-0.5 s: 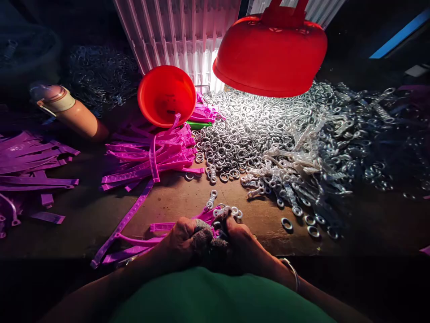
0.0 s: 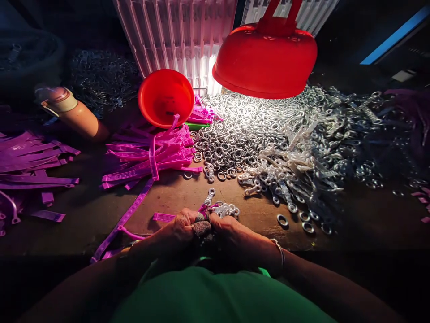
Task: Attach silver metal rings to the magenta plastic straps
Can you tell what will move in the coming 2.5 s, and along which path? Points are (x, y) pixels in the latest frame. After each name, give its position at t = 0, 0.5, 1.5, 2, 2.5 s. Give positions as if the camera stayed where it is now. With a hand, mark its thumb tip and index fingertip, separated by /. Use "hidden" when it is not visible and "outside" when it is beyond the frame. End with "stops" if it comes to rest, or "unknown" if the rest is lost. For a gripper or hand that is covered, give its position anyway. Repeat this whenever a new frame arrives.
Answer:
bundle of magenta straps with silver ends: (171, 224) (172, 223) (172, 221) (173, 237) (179, 229)
silver metal ring: (209, 215) (213, 211) (206, 210) (208, 204) hidden
left hand: (216, 230)/(203, 238) (213, 222)/(205, 228) (210, 222)/(201, 228) (193, 215)/(180, 226) (165, 209)/(166, 212)
right hand: (211, 238)/(213, 237) (213, 230)/(213, 225) (208, 228)/(208, 231) (210, 225)/(201, 217) (215, 211)/(219, 207)

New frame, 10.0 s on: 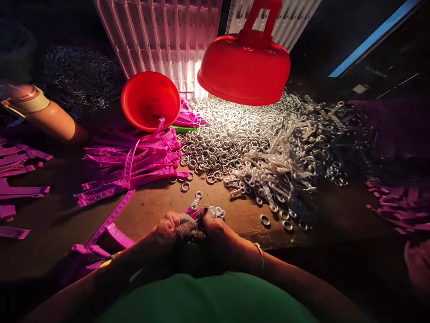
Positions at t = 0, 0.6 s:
left hand: (202, 230)/(194, 237) (202, 217)/(198, 229)
right hand: (198, 240)/(195, 231) (229, 212)/(220, 204)

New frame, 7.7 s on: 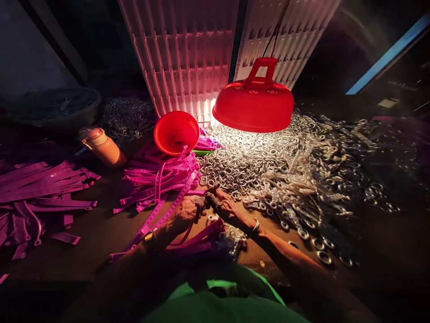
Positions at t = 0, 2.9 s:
bundle of magenta straps with silver ends: (198, 242) (171, 259)
left hand: (209, 201)/(205, 207) (217, 252)/(214, 268)
right hand: (209, 200)/(208, 200) (214, 261)/(212, 252)

